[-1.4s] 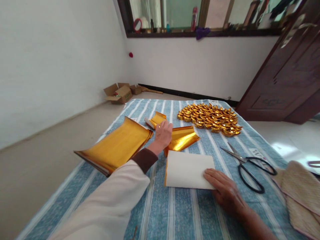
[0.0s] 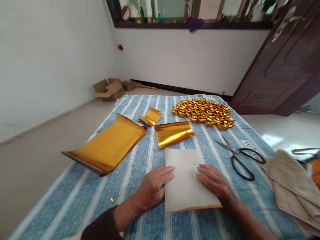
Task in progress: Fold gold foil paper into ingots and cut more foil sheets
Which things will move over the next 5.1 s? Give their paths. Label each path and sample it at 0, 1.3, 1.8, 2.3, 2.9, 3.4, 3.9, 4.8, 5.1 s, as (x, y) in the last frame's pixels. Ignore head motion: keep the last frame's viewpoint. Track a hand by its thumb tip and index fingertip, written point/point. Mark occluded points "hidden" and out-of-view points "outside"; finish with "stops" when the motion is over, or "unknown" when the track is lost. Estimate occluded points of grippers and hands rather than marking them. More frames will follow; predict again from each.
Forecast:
small gold foil sheet with white backing: (188, 180) (184, 164) stops
left hand: (168, 181)/(176, 178) (191, 195)/(191, 172) (189, 197)/(189, 171) (187, 195)/(188, 173) (185, 192)/(188, 171) stops
right hand: (207, 183)/(196, 178) (195, 162)/(197, 156) (194, 162)/(198, 152) (194, 163)/(197, 162) (193, 161)/(196, 164) (193, 160)/(196, 165) (193, 161)/(196, 164) (195, 160)/(194, 166) (196, 162)/(194, 168)

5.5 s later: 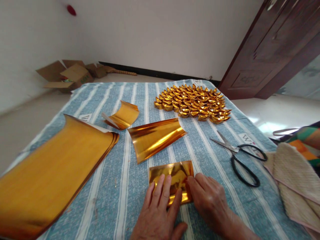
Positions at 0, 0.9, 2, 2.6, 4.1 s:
left hand: (179, 218)/(181, 191) (180, 221)/(181, 191) (180, 225)/(181, 193) (183, 227)/(182, 192) outside/(184, 194)
right hand: (191, 183)/(189, 190) (191, 181)/(186, 171) (192, 186)/(187, 175) (191, 185)/(186, 175) (207, 189)/(197, 174)

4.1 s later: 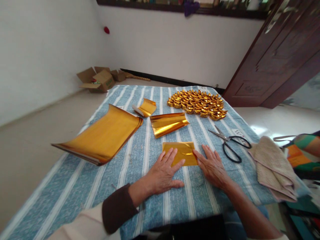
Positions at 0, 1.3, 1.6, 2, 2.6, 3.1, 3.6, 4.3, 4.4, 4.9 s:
small gold foil sheet with white backing: (179, 153) (180, 153) (180, 154) (176, 154) (180, 143) (180, 143) (181, 140) (182, 143) stops
black-handled scissors: (227, 140) (227, 140) (227, 140) (227, 140) (227, 140) (227, 140) (227, 140) (227, 138) (226, 138) (215, 144)
left hand: (184, 186)/(184, 161) (183, 171)/(179, 156) (178, 164)/(179, 154) (169, 164)/(170, 152) (181, 155)/(178, 143) (168, 157)/(174, 144) (187, 147)/(190, 143) (183, 147)/(186, 138) stops
right hand: (201, 161)/(194, 151) (193, 163)/(191, 157) (192, 164)/(192, 158) (196, 163)/(194, 157) (180, 164)/(182, 150) (181, 164)/(182, 149) (183, 161)/(181, 146) (224, 142)/(229, 145) (223, 143)/(226, 146) (223, 152)/(222, 151)

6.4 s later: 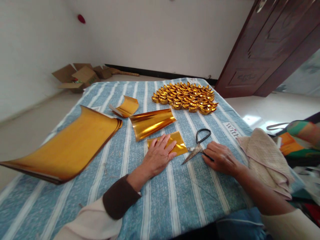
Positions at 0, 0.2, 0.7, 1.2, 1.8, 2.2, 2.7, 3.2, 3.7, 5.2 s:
black-handled scissors: (198, 149) (199, 149) (199, 151) (202, 153) (203, 153) (199, 152) (194, 152) (198, 155) (191, 154) (192, 155)
right hand: (204, 155)/(206, 159) (205, 156)/(207, 160) (206, 155)/(208, 161) (209, 159)/(213, 165) (210, 159)/(213, 164) (206, 157)/(209, 162) (200, 156)/(204, 162) (204, 159)/(208, 165) (198, 158)/(202, 164) (200, 160)/(203, 164)

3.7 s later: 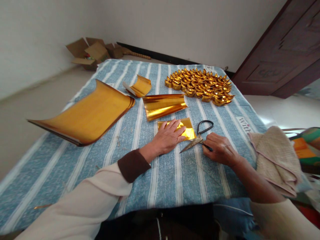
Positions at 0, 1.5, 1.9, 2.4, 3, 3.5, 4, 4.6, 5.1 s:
black-handled scissors: (198, 139) (200, 141) (195, 140) (197, 143) (192, 143) (192, 144) (190, 145) (187, 146) (183, 146)
right hand: (205, 145)/(208, 150) (206, 147)/(209, 151) (201, 145)/(204, 150) (204, 149)/(207, 155) (197, 146)/(201, 152) (197, 148)/(201, 153) (196, 150)/(199, 156) (193, 150)/(195, 155) (190, 149)/(192, 155)

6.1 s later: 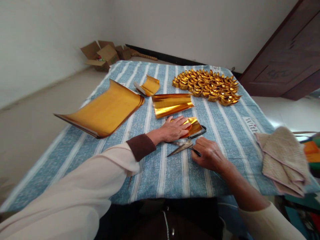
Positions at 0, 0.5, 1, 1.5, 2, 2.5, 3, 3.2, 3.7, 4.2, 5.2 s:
small gold foil sheet with white backing: (183, 128) (182, 129) (181, 128) (182, 125) (184, 129) (180, 125) (181, 125) (179, 123) (154, 86) (153, 85) (149, 82)
black-handled scissors: (188, 144) (233, 130) stops
left hand: (188, 131)/(192, 125) (185, 128)/(190, 120) (172, 145)/(179, 132) (173, 122)/(177, 123) (165, 114)/(167, 115) (183, 144)/(186, 132) (177, 132)/(181, 131) (171, 124)/(176, 126) (143, 86)/(146, 87) unknown
right hand: (194, 149)/(196, 155) (233, 136)/(233, 139) (220, 132)/(217, 126) (202, 127)/(199, 128) (197, 118)/(198, 121) (189, 133)/(186, 128) (189, 132)/(186, 135) (193, 125)/(184, 126) (186, 110)/(186, 111) (186, 117)/(184, 116) (178, 117)/(173, 110)

